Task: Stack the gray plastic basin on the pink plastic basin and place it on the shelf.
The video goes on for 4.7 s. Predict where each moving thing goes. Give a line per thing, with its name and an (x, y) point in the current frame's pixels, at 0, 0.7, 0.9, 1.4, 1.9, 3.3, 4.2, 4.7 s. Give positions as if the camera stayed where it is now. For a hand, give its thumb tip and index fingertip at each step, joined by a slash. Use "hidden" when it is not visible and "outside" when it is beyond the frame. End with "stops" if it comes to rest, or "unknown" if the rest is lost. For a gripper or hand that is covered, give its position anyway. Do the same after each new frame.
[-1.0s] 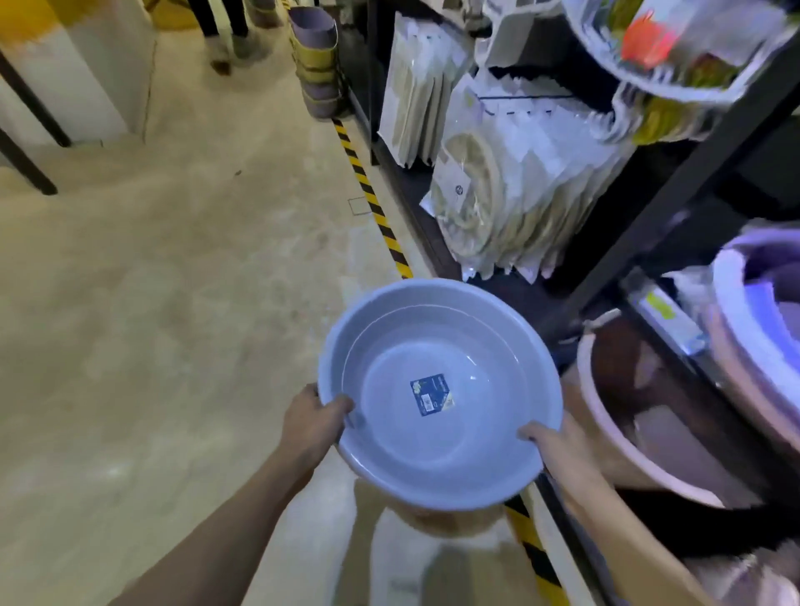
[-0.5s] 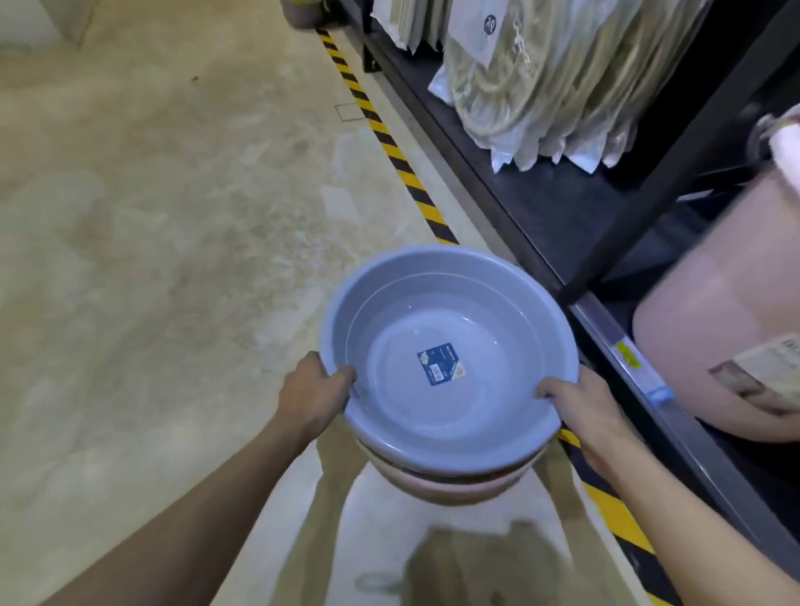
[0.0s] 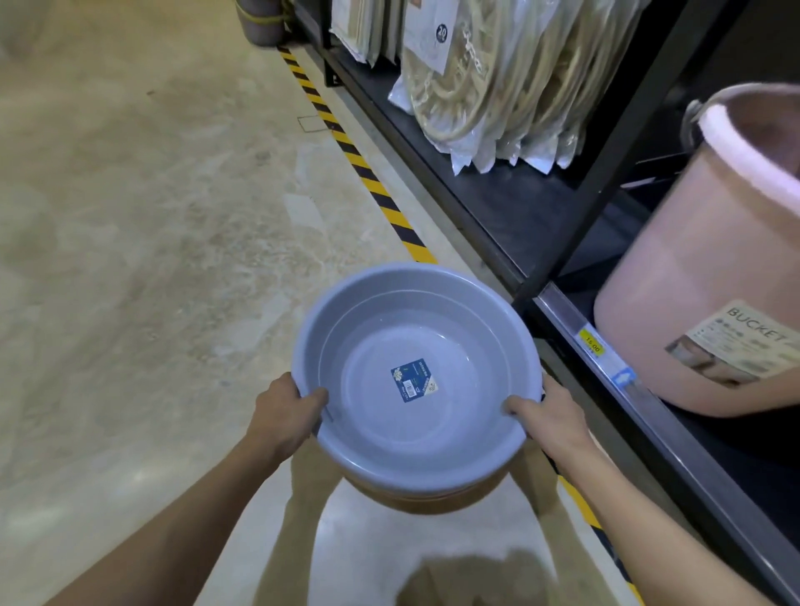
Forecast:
gray plastic basin: (418, 377) (417, 339) (407, 222) hidden hidden hidden hidden hidden
pink plastic basin: (419, 496) (420, 466) (432, 373) hidden hidden hidden hidden hidden
left hand: (324, 395)/(324, 399) (311, 354)/(313, 350) (251, 247)/(257, 242) unknown
right hand: (506, 408)/(512, 391) (515, 376)/(506, 359) (550, 259)/(536, 250) unknown

